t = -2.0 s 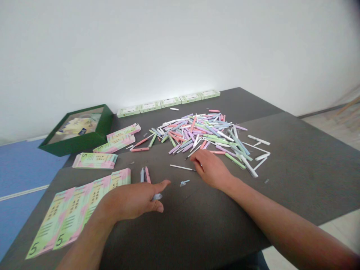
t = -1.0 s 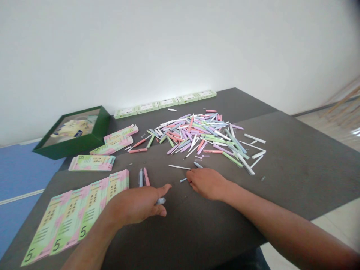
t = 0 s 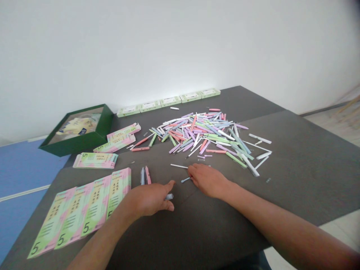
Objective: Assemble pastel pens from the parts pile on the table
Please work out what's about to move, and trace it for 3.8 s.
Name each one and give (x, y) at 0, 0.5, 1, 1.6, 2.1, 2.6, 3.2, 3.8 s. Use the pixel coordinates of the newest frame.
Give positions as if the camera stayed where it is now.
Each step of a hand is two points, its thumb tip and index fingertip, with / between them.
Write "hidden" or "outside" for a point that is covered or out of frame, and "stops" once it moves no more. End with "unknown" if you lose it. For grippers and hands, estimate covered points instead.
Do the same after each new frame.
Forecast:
small blue pen plunger: (186, 180) (185, 180) (181, 186) (181, 185) (182, 185) (182, 185) (183, 172) (188, 159)
left hand: (170, 207)/(173, 182) (170, 209)/(173, 184) (171, 211)/(174, 185) (170, 212)/(175, 188) (170, 213)/(176, 188) (170, 213)/(176, 189) (169, 212)/(175, 190) (167, 213)/(174, 192)
right hand: (191, 176)/(192, 177) (189, 182)/(185, 177) (185, 185)/(184, 184) (186, 186)/(184, 183) (191, 178)/(189, 177) (191, 179)/(186, 178) (186, 176)/(186, 176) (190, 161)/(185, 158)

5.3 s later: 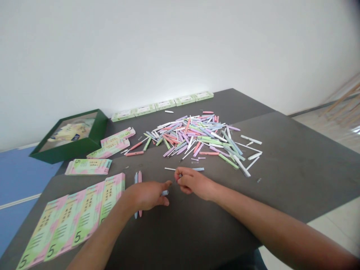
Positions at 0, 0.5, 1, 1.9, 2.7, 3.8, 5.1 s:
light blue pen barrel with clip: (164, 193) hidden hidden (171, 183) (166, 183) (170, 186) (170, 188)
small blue pen plunger: (181, 175) hidden hidden hidden (175, 180) hidden hidden
right hand: (177, 184)/(178, 183) (168, 189)/(167, 189) (182, 178)/(182, 170) (177, 183)/(175, 182) (182, 181)/(171, 180) (180, 185)/(176, 184) (175, 190)/(177, 189)

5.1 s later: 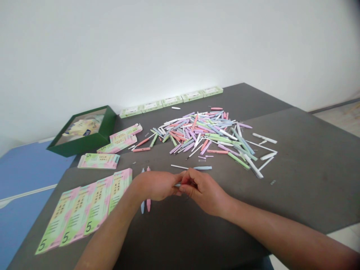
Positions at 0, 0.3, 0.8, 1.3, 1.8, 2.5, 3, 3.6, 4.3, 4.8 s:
light blue pen barrel with clip: (177, 185) (178, 183) (180, 180) (182, 176) (171, 178) (177, 172) (183, 172) (171, 174) (172, 176) (173, 177)
left hand: (179, 193)/(179, 192) (182, 193)/(188, 183) (191, 191)/(193, 165) (174, 196)/(179, 173) (151, 215)/(164, 187) (174, 195)/(174, 167) (183, 191)/(190, 166) (173, 187)/(177, 163) (176, 192)/(180, 171) (176, 192)/(167, 195)
right hand: (182, 188)/(184, 187) (179, 182)/(182, 187) (182, 179)/(180, 177) (195, 164)/(193, 166) (181, 178)/(181, 174) (173, 183)/(171, 180) (172, 181)/(175, 180) (194, 172)/(187, 164) (189, 171)/(191, 163) (190, 170)/(189, 163)

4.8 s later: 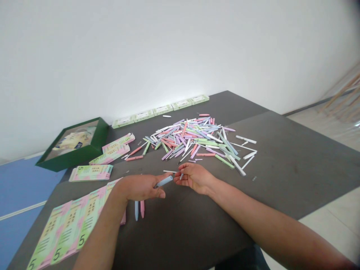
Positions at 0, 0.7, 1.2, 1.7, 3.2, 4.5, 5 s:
light blue pen barrel with clip: (164, 181) (167, 184) (162, 181) (162, 181) (166, 188) hidden (149, 184)
small blue pen plunger: (182, 176) (189, 175) (187, 173) hidden hidden hidden hidden
left hand: (168, 195)/(160, 199) (168, 198)/(172, 185) (164, 197)/(167, 190) (163, 196)/(168, 191) (164, 201)/(167, 194) unknown
right hand: (181, 174)/(180, 168) (185, 170)/(181, 160) (188, 173)/(186, 163) (206, 146)/(212, 140) (179, 185)/(176, 185) (176, 201)/(178, 180) (215, 161)/(212, 158)

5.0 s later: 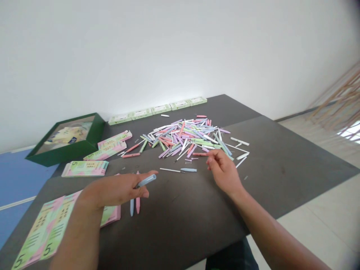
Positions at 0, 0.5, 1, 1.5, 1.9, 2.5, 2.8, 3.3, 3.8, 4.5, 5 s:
light blue pen barrel with clip: (147, 180) (152, 177) (162, 167) (166, 165) (168, 174) (167, 178) (168, 177) (169, 172) (175, 165) (163, 181) (164, 179)
left hand: (152, 191)/(157, 174) (156, 191)/(159, 183) (151, 196)/(155, 165) (155, 199)/(159, 170) (153, 198)/(159, 170) (156, 198)/(164, 174) (156, 199)/(162, 175) (157, 200)/(163, 179) (150, 199)/(156, 178) (170, 189)/(166, 165) (162, 193)/(166, 178)
right hand: (210, 160)/(207, 157) (149, 182)/(144, 177) (154, 152)/(166, 157) (162, 171)/(160, 167) (162, 181)/(164, 174) (164, 183)/(164, 176) (164, 182)/(165, 176) (167, 176)/(166, 172) (179, 162)/(177, 160) (167, 177)/(169, 174) (167, 177)/(167, 174)

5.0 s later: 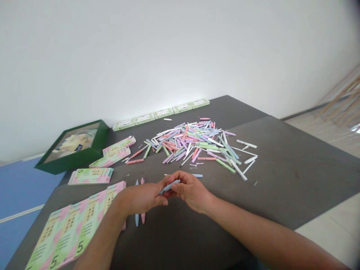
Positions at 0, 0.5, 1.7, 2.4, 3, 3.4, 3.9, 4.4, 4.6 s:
light blue pen barrel with clip: (169, 187) (163, 188) (162, 187) (161, 196) (158, 201) (146, 210) (142, 229) (153, 258) (153, 254)
small blue pen plunger: hidden hidden (180, 186) (181, 183) (190, 176) (207, 156) (195, 168) hidden hidden
left hand: (168, 202)/(171, 184) (161, 202)/(166, 178) (156, 201)/(161, 178) (154, 210)/(161, 187) (150, 216)/(160, 193) (138, 227)/(150, 201) (132, 247)/(145, 216) outside/(154, 243) outside/(154, 239)
right hand: (172, 186)/(172, 182) (176, 179)/(179, 180) (178, 174)/(173, 178) (178, 176)/(173, 179) (185, 169)/(181, 168) (204, 151)/(205, 151) (193, 168)/(191, 165) (190, 180)/(187, 173) (189, 179)/(186, 174)

